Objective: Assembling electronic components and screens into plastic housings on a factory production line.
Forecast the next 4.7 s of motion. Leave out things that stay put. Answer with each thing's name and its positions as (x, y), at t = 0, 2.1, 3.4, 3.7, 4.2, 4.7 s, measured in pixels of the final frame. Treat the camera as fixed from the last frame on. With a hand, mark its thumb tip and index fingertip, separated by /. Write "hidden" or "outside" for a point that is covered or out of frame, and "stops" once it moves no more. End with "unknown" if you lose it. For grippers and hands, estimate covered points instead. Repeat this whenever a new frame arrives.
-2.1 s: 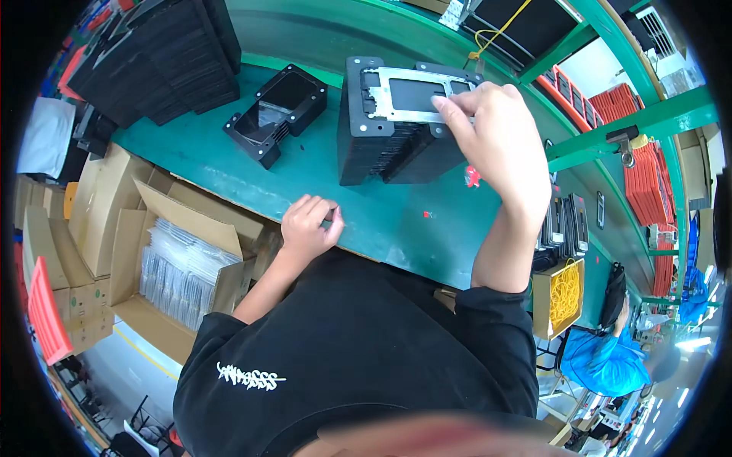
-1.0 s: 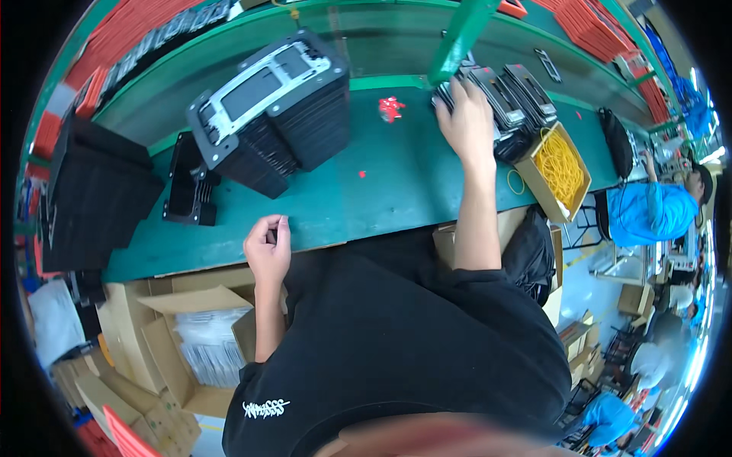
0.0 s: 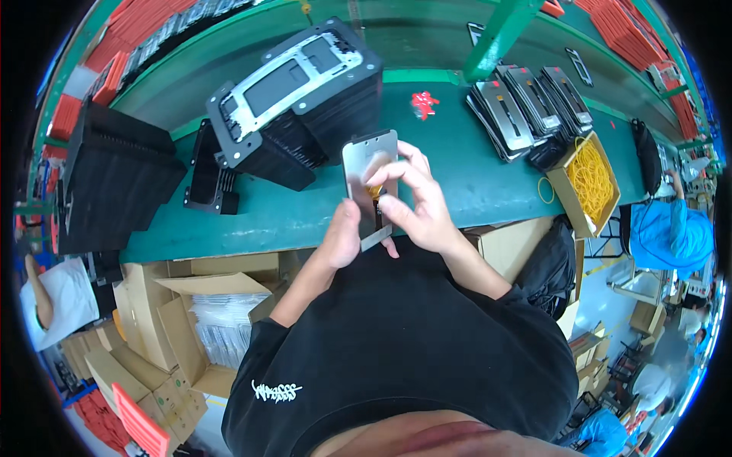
phone screen panel: (373, 189) (303, 49) (282, 82) (280, 84) (266, 91) (266, 91)
thin black tool on yellow rubber-band tether: (310, 19) (310, 19) (310, 19) (321, 19) (340, 41) (287, 112)
left hand: (351, 203)/(380, 172) (291, 82)/(261, 29) (238, 129)/(225, 87) (240, 128)/(235, 91) (229, 127)/(235, 86) (244, 140)/(253, 106)
right hand: (382, 199)/(375, 179) (374, 5)/(360, 10) (345, 51)/(344, 34) (333, 20)/(325, 9) (346, 46)/(355, 30) (279, 126)/(319, 98)

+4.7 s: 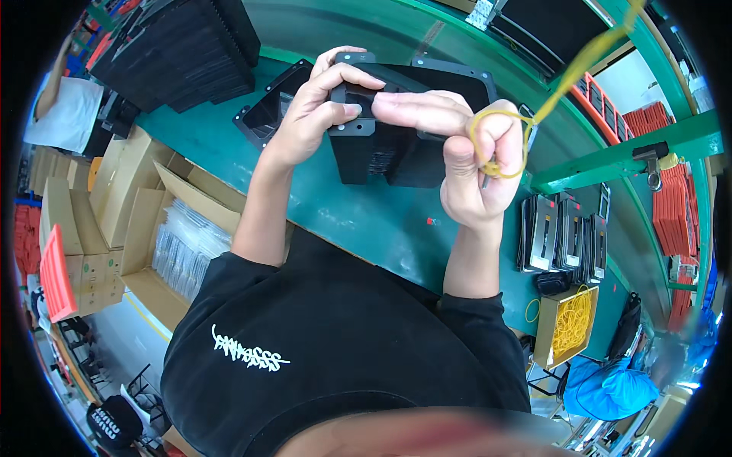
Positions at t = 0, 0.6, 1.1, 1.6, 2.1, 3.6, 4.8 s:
phone screen panel: (414, 91) (414, 91) (399, 74) (287, 97) stops
black plastic fixture tray: (412, 99) (416, 104) (401, 83) (290, 103) stops
thin black tool on yellow rubber-band tether: (486, 168) (367, 184) (514, 178) (565, 135) (456, 43) stops
silver phone midframe: (528, 123) (528, 123) (528, 123) (528, 123) (504, 114) (415, 99) (411, 95)
left hand: (349, 111)/(376, 89) (351, 137)/(374, 89) (341, 88)/(357, 55) (266, 134)/(255, 105) (274, 139)/(254, 105) (277, 139)/(256, 106) (398, 182)/(368, 123)
right hand: (432, 149)/(468, 149) (345, 179)/(362, 161) (484, 190)/(488, 158) (599, 119)/(560, 107) (513, 102)/(515, 99) (441, 96)/(458, 106) (487, 104)/(491, 114)

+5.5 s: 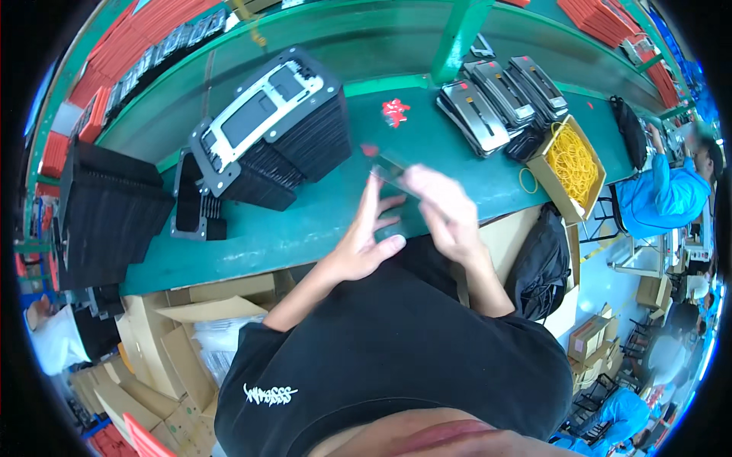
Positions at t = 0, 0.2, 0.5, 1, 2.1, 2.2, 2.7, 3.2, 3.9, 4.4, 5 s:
thin black tool on yellow rubber-band tether: (227, 59) (227, 59) (227, 59) (227, 59) (227, 59) (227, 59) (227, 59) (227, 59) (227, 59) (273, 161) (299, 131)
phone screen panel: (395, 174) (393, 190) (372, 236) (297, 207) (263, 87) (268, 87) (259, 106) (259, 113) (257, 113) (257, 113) (241, 111)
black plastic fixture tray: (268, 119) (268, 119) (268, 119) (268, 119) (268, 119) (268, 119) (268, 119) (268, 119) (268, 119) (268, 119) (252, 116)
left hand: (402, 232)/(388, 174) (410, 238)/(389, 170) (376, 261)/(366, 216) (282, 230)/(314, 183) (267, 117)/(233, 72) (270, 117)/(238, 70) (271, 131)/(226, 80) (229, 140)/(191, 106) (213, 165)/(211, 127) (218, 166)/(224, 132) (229, 164)/(216, 118)
right hand: (430, 196)/(418, 176) (405, 201)/(395, 177) (386, 212)/(381, 212) (377, 92)/(375, 83) (316, 42)/(313, 41) (314, 50)/(310, 46) (305, 76)/(304, 57) (304, 80)/(297, 65) (293, 13)/outside (287, 144)/(314, 153) (266, 145)/(293, 139)

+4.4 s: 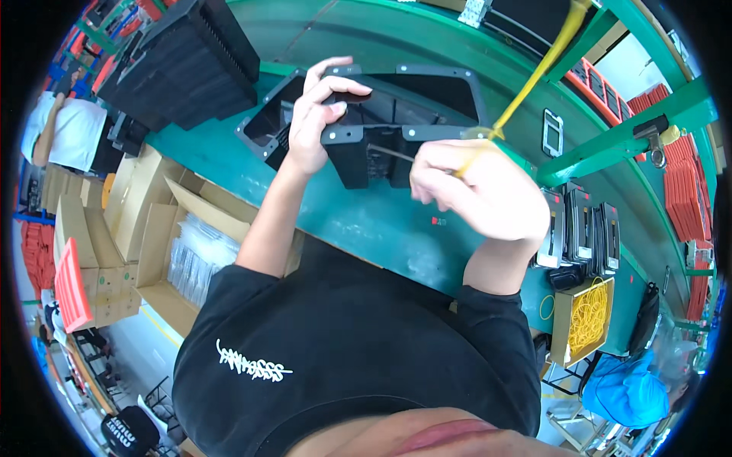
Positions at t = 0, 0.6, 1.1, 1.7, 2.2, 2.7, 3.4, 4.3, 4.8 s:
thin black tool on yellow rubber-band tether: (398, 154) (432, 145) (571, 124) (493, 81) (464, 70) stops
phone screen panel: (406, 101) (396, 88) (285, 97) (280, 106) stops
black plastic fixture tray: (406, 111) (399, 98) (289, 103) (284, 112) stops
silver phone midframe: (552, 133) (552, 133) (552, 133) (514, 123) (500, 120) (490, 126) (430, 109) (427, 112) (423, 109)
left hand: (338, 114)/(361, 89) (352, 122)/(365, 72) (275, 123)/(258, 98) (304, 158)/(277, 80) (359, 163)/(326, 80) (369, 162)/(336, 77) (381, 161)/(318, 65) (379, 164)/(364, 99) (374, 163)/(364, 95)
right hand: (435, 158)/(440, 179) (419, 145)/(430, 152) (576, 97)/(549, 109) (515, 89)/(522, 87) (510, 107)/(515, 106) (504, 126)/(513, 127) (458, 110)/(472, 107) (436, 108)/(455, 61) (436, 116)/(455, 80)

